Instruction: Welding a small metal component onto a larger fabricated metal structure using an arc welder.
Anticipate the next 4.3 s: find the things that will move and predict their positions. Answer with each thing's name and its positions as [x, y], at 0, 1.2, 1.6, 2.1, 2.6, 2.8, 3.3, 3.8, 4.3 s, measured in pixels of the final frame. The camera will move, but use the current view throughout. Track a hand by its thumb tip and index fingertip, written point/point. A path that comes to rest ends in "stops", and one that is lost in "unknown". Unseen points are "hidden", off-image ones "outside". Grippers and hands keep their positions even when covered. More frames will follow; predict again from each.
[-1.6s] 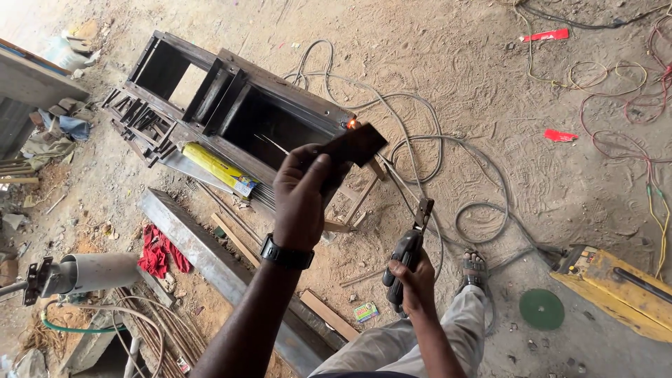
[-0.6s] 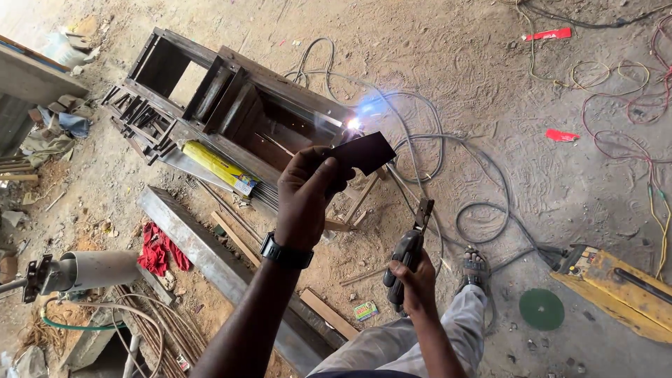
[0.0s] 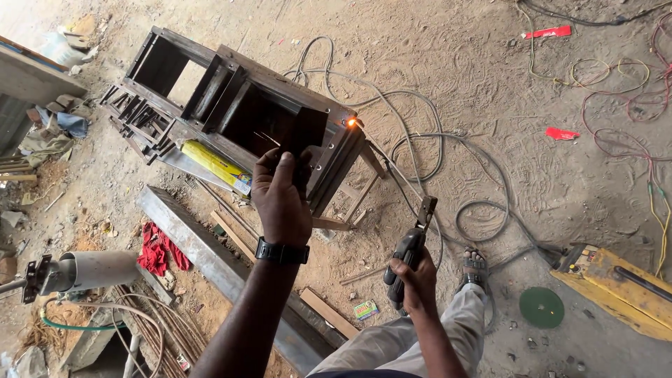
dark rectangular welding glass: [306, 133] [261, 175] [184, 296] [157, 355] [148, 344] [144, 342] [201, 326] [209, 318] [209, 316]
black electrode holder with welding rod: [410, 248] [412, 249] [366, 261] [335, 273] [333, 267] [330, 265] [330, 269] [335, 265] [333, 261]
left hand: [286, 157]/[280, 150] [240, 195]/[241, 184] [173, 326]/[171, 319] outside [145, 371]/[143, 363] [143, 370]/[139, 363] [189, 351]/[183, 336] [196, 344]/[190, 327] [197, 341]/[190, 326]
right hand: [394, 260]/[401, 248] [392, 267]/[403, 251] [362, 311]/[375, 272] [340, 323]/[348, 278] [338, 318]/[348, 270] [336, 316]/[345, 268] [334, 315]/[342, 271] [338, 312]/[348, 266] [337, 309]/[347, 267]

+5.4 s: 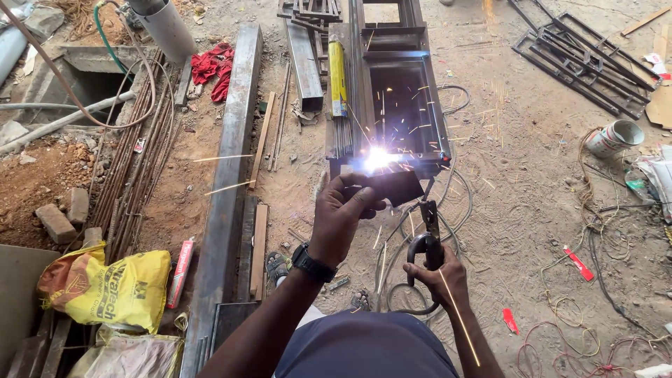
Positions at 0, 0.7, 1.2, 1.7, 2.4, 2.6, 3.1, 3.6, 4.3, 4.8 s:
dark rectangular welding glass: [393, 188] [393, 186] [393, 187] [393, 187] [393, 188] [365, 174] [332, 157] [357, 169] [390, 198] [389, 197]
black electrode holder with welding rod: [432, 240] [432, 241] [432, 241] [432, 240] [433, 240] [435, 243] [414, 264] stops
left hand: [370, 191]/[369, 181] [370, 189]/[368, 177] [370, 189]/[370, 180] [370, 189]/[369, 180] [368, 190]/[368, 178] [344, 181]/[342, 170] [311, 171]/[305, 162] [329, 178]/[326, 167] [366, 197]/[366, 182] [365, 198]/[365, 183]
right hand: [405, 269]/[426, 255] [405, 269]/[426, 256] [405, 269]/[428, 254] [405, 268]/[427, 254] [405, 268]/[428, 255] [405, 272]/[427, 253] [407, 286]/[426, 267] [409, 282]/[426, 265] stops

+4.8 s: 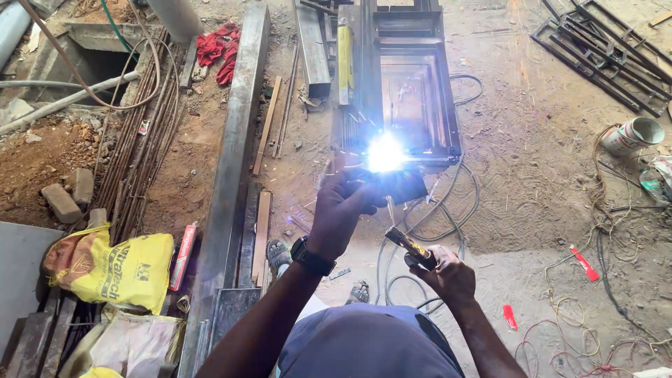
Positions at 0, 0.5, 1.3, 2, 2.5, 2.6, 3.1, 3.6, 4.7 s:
dark rectangular welding glass: [397, 187] [349, 153] [403, 188] [397, 187] [397, 187] [391, 181] [336, 154] [400, 190] [397, 190]
left hand: [372, 187]/[372, 172] [331, 166]/[328, 156] [375, 188]/[376, 177] [372, 189]/[374, 178] [373, 189]/[374, 178] [365, 185]/[365, 173] [318, 168]/[311, 161] [373, 191]/[374, 173] [371, 191]/[371, 178]

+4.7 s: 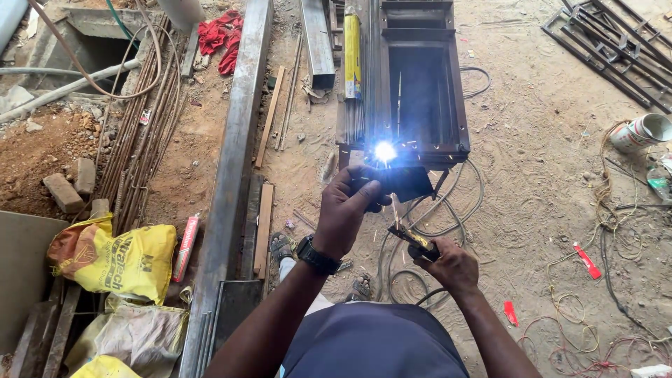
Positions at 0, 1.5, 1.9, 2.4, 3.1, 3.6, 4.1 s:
dark rectangular welding glass: [402, 184] [402, 183] [400, 181] [401, 181] [341, 150] [391, 176] [400, 182]
left hand: [375, 185]/[376, 171] [376, 186]/[376, 172] [374, 184]/[374, 171] [375, 183]/[374, 170] [324, 163]/[318, 155] [362, 179]/[361, 168] [374, 184]/[375, 171]

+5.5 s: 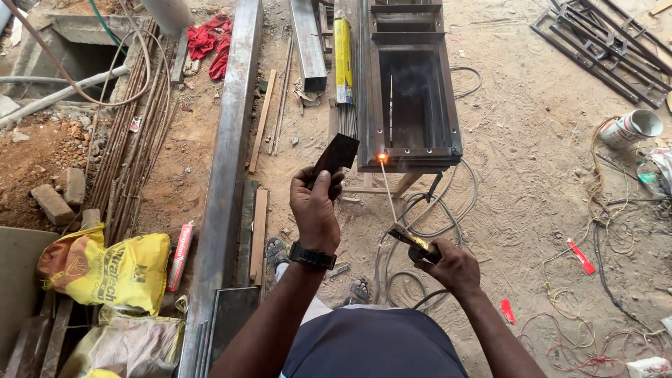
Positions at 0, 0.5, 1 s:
dark rectangular welding glass: [336, 156] [400, 191] [398, 189]
left hand: [324, 173]/[315, 167] [374, 194]/[375, 180] [373, 193]/[374, 180]

